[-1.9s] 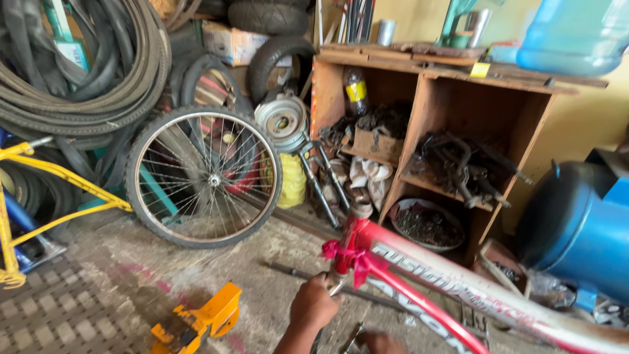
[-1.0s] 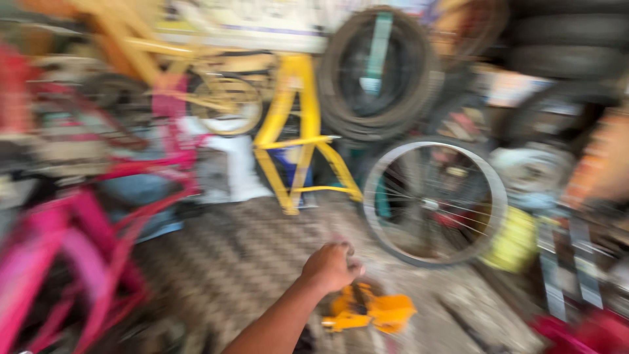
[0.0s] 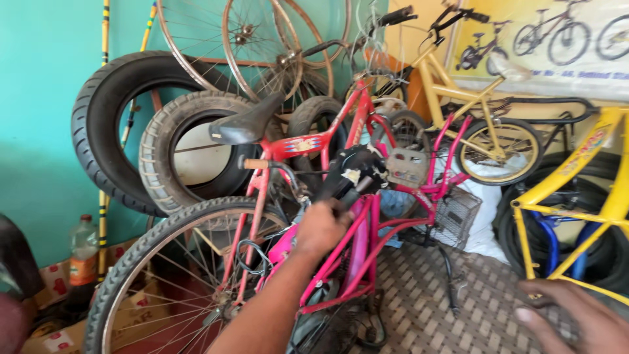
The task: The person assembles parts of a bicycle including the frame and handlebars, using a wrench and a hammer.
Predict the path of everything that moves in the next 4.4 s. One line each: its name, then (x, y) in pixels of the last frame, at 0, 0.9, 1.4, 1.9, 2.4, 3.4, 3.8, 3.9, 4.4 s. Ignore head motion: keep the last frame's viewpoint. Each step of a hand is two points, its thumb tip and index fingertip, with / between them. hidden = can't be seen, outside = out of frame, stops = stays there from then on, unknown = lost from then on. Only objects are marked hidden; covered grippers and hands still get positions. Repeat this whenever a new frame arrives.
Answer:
worn metal pedal on crank: (407, 167) (407, 167) (407, 167) (407, 167) (397, 178) (396, 155) (394, 159) (393, 157) (397, 151)
left hand: (350, 214)/(341, 211) (364, 202)/(353, 176) (393, 202)/(395, 150) (360, 170)/(352, 138) (284, 156)/(272, 126) (284, 144)/(274, 124) (290, 152)/(276, 134) stops
right hand: (519, 311)/(528, 285) (442, 262)/(446, 247) (473, 243)/(478, 231) (437, 206)/(445, 177) (384, 200)/(387, 167) (402, 194)/(403, 161) (405, 197)/(408, 168) (405, 198)/(407, 169) (351, 249)/(365, 244)

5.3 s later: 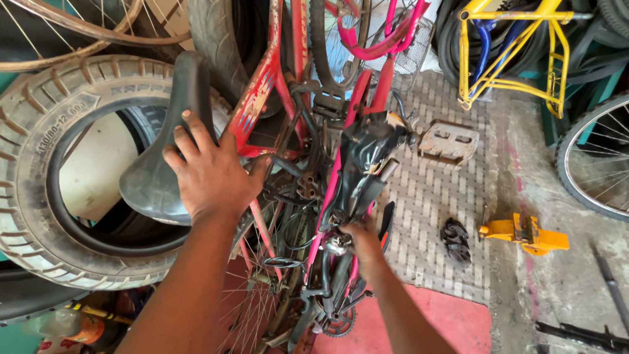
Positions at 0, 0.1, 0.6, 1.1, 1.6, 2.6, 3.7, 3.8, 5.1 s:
black handlebar with bell and stem: (329, 258) (329, 258) (329, 258) (329, 258) (325, 263) (337, 270) (332, 295) (333, 286) (310, 306)
torn black bicycle saddle: (365, 155) (365, 155) (365, 140) (297, 96) (323, 128) stops
right hand: (343, 227)/(354, 219) (339, 219)/(365, 205) (346, 187)/(383, 173) (296, 127)/(320, 108) (342, 224)/(340, 225) (377, 226)/(366, 222) (344, 262)/(339, 256) (346, 251)/(339, 248) (285, 305)/(293, 289)

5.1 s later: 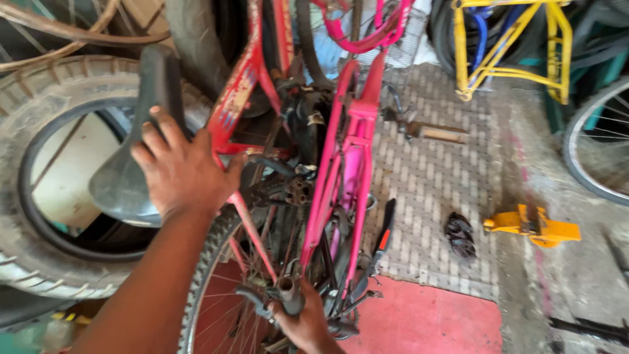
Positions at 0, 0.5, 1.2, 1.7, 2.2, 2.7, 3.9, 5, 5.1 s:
black handlebar with bell and stem: (300, 305) outside outside outside outside outside outside outside outside
left hand: (240, 156)/(197, 131) (220, 161)/(193, 136) outside outside unknown
right hand: (272, 304)/(281, 288) (327, 321)/(330, 314) outside outside outside outside outside outside outside

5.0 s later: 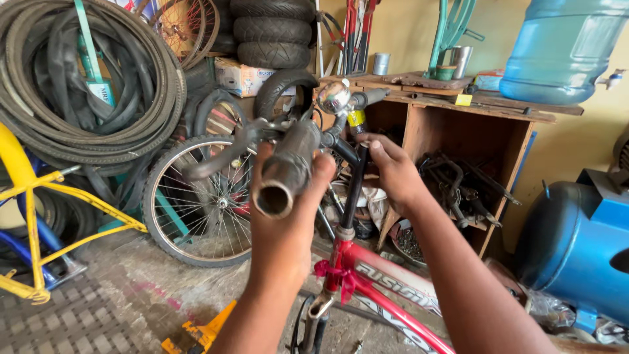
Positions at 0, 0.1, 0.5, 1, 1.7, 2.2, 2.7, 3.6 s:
black handlebar with bell and stem: (327, 138) (327, 139) (325, 142) (324, 140) (336, 134) (314, 141) (308, 134) (309, 129)
left hand: (324, 166)/(289, 139) (320, 156)/(304, 139) (261, 137)/(267, 125) (261, 146)/(239, 128) (321, 310)/(310, 306) (144, 102)/(137, 96) (132, 89)/(145, 105) (151, 109)/(159, 117)
right hand: (373, 141)/(356, 140) (367, 148)/(355, 141) (354, 163)/(350, 150) (336, 156)/(339, 136) (337, 149)/(348, 128) (341, 146)/(333, 144) (340, 134)/(326, 134) (292, 96)/(274, 85)

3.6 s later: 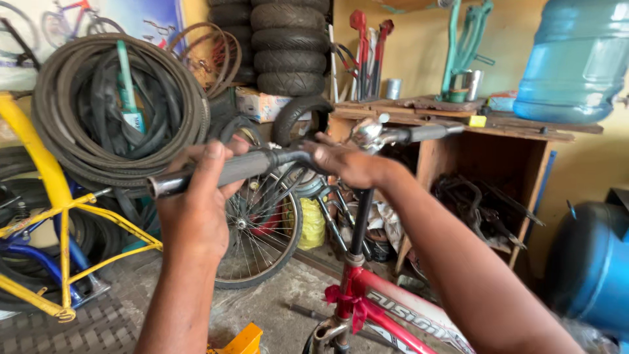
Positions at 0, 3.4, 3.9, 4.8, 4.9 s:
black handlebar with bell and stem: (339, 162) hidden (375, 154) (345, 159) (347, 161)
steel claw hammer: hidden outside (410, 346) (483, 159) (483, 147)
left hand: (212, 149)/(216, 155) (412, 193)/(390, 185) (400, 211)/(402, 144) (264, 162)/(245, 148) (265, 162)/(245, 149)
right hand: (323, 133)/(304, 123) outside (404, 352)/(398, 330) (403, 145)/(403, 131) (409, 126)/(409, 117)

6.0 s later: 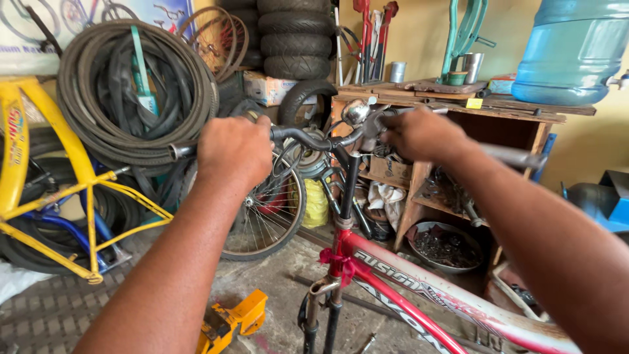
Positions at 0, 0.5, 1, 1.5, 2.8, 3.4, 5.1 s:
black handlebar with bell and stem: (332, 144) (331, 146) (331, 144) (333, 143) (336, 143) (336, 145) (349, 155)
steel claw hammer: (447, 144) (454, 131) (451, 108) (449, 89) (427, 98) (441, 120) hidden
left hand: (266, 144)/(257, 134) (266, 145)/(257, 134) (267, 145)/(257, 134) (268, 145)/(257, 133) (263, 144)/(259, 135) (267, 142)/(263, 136) (300, 150)/(278, 134)
right hand: (384, 132)/(384, 114) (391, 112)/(392, 103) (407, 91)/(415, 95) (405, 84)/(400, 74) (382, 85)/(378, 71) (397, 93)/(394, 86) (353, 343)/(355, 326)

